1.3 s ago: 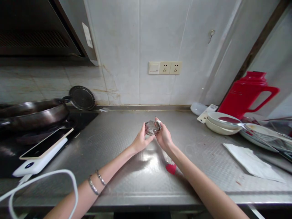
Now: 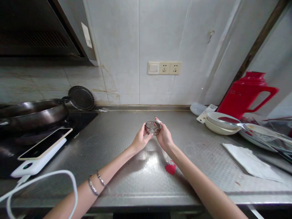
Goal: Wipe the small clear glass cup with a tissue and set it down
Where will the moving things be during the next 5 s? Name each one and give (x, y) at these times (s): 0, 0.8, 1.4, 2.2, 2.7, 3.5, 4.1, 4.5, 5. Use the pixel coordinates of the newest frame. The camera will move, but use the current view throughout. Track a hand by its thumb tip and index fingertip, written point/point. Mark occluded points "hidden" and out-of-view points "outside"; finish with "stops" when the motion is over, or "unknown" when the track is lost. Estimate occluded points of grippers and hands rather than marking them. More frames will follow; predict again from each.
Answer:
small clear glass cup: (153, 128) (146, 128) (147, 128) (151, 130) (146, 128) (150, 131) (145, 128) (143, 126) (138, 123)
small folded white tissue: (158, 122) (154, 124) (154, 123) (154, 123) (154, 123) (156, 125) (154, 128) stops
left hand: (154, 134)/(147, 122) (153, 134)/(142, 123) (153, 134)/(143, 124) (157, 139)/(149, 126) (153, 135)/(141, 123) (155, 140)/(150, 125) (150, 133)/(141, 123) (148, 131)/(138, 122) (143, 126)/(136, 119)
right hand: (159, 122)/(156, 118) (154, 125)/(151, 120) (155, 125)/(151, 120) (156, 126)/(151, 122) (155, 125)/(149, 121) (157, 126)/(155, 125) (152, 128)/(150, 126) (151, 133)/(148, 127) (154, 131)/(154, 123)

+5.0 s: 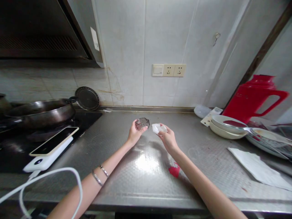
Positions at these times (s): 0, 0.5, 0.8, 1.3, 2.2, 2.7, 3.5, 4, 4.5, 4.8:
small clear glass cup: (142, 123) (147, 126) (148, 126) (149, 127) (157, 134) (156, 133) (155, 132) (157, 133) stops
small folded white tissue: (158, 128) (161, 126) (163, 128) (161, 129) (167, 138) hidden hidden hidden hidden hidden
left hand: (147, 127)/(140, 120) (151, 131)/(145, 122) (152, 132)/(146, 122) (153, 132)/(147, 122) (161, 141)/(156, 127) (162, 140)/(152, 127) (161, 139)/(151, 126) (160, 141)/(156, 128) (162, 142)/(154, 125) (160, 139)/(156, 128)
right hand: (158, 133)/(158, 125) (160, 127)/(161, 128) (162, 126)/(162, 128) (162, 125)/(163, 127) (161, 125)/(156, 124) (163, 125)/(156, 125) (162, 125)/(155, 124) (164, 122)/(154, 124) stops

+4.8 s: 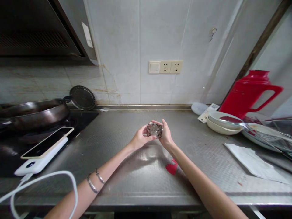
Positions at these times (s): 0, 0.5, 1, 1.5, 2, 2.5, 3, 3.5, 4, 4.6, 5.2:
small clear glass cup: (155, 130) (151, 131) (152, 130) (154, 132) (151, 129) (153, 132) (149, 129) (146, 127) (141, 122) (142, 122) (144, 126)
small folded white tissue: hidden hidden hidden hidden hidden hidden hidden (154, 129) (152, 133) (146, 141) (147, 140)
left hand: (157, 137)/(152, 126) (158, 140)/(148, 126) (158, 139)/(151, 126) (159, 142)/(154, 125) (155, 137)/(149, 127) (157, 141)/(154, 126) (156, 137)/(147, 125) (152, 133)/(143, 122) (146, 126)/(139, 119) (147, 127)/(141, 119) (147, 133)/(143, 120)
right hand: (162, 119)/(153, 121) (159, 121)/(151, 122) (161, 119)/(152, 120) (162, 120)/(153, 121) (160, 120)/(153, 120) (162, 121)/(153, 121) (158, 120)/(150, 123) (154, 125)/(153, 121) (154, 130)/(151, 125) (149, 139)/(145, 133) (155, 130)/(152, 120)

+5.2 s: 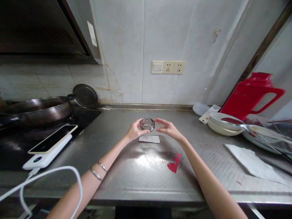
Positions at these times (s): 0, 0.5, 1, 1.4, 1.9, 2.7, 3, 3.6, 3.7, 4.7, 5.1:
small clear glass cup: (147, 125) (150, 128) (175, 128) (199, 134) (203, 137) (201, 138) stops
left hand: (150, 132)/(145, 119) (152, 137)/(149, 121) (177, 138)/(173, 121) (202, 145)/(196, 129) (206, 147)/(199, 132) (205, 150)/(196, 132) (186, 137)/(177, 122) (128, 127)/(128, 124) (127, 127)/(127, 124) (126, 130)/(127, 127) (125, 129)/(127, 126)
right hand: (157, 130)/(154, 119) (153, 136)/(152, 125) (179, 136)/(177, 126) (203, 142)/(200, 133) (206, 145)/(203, 135) (209, 146)/(205, 132) (215, 127)/(208, 120) (162, 131)/(160, 126) (161, 132)/(160, 127) (161, 133)/(161, 129) (162, 131)/(161, 124)

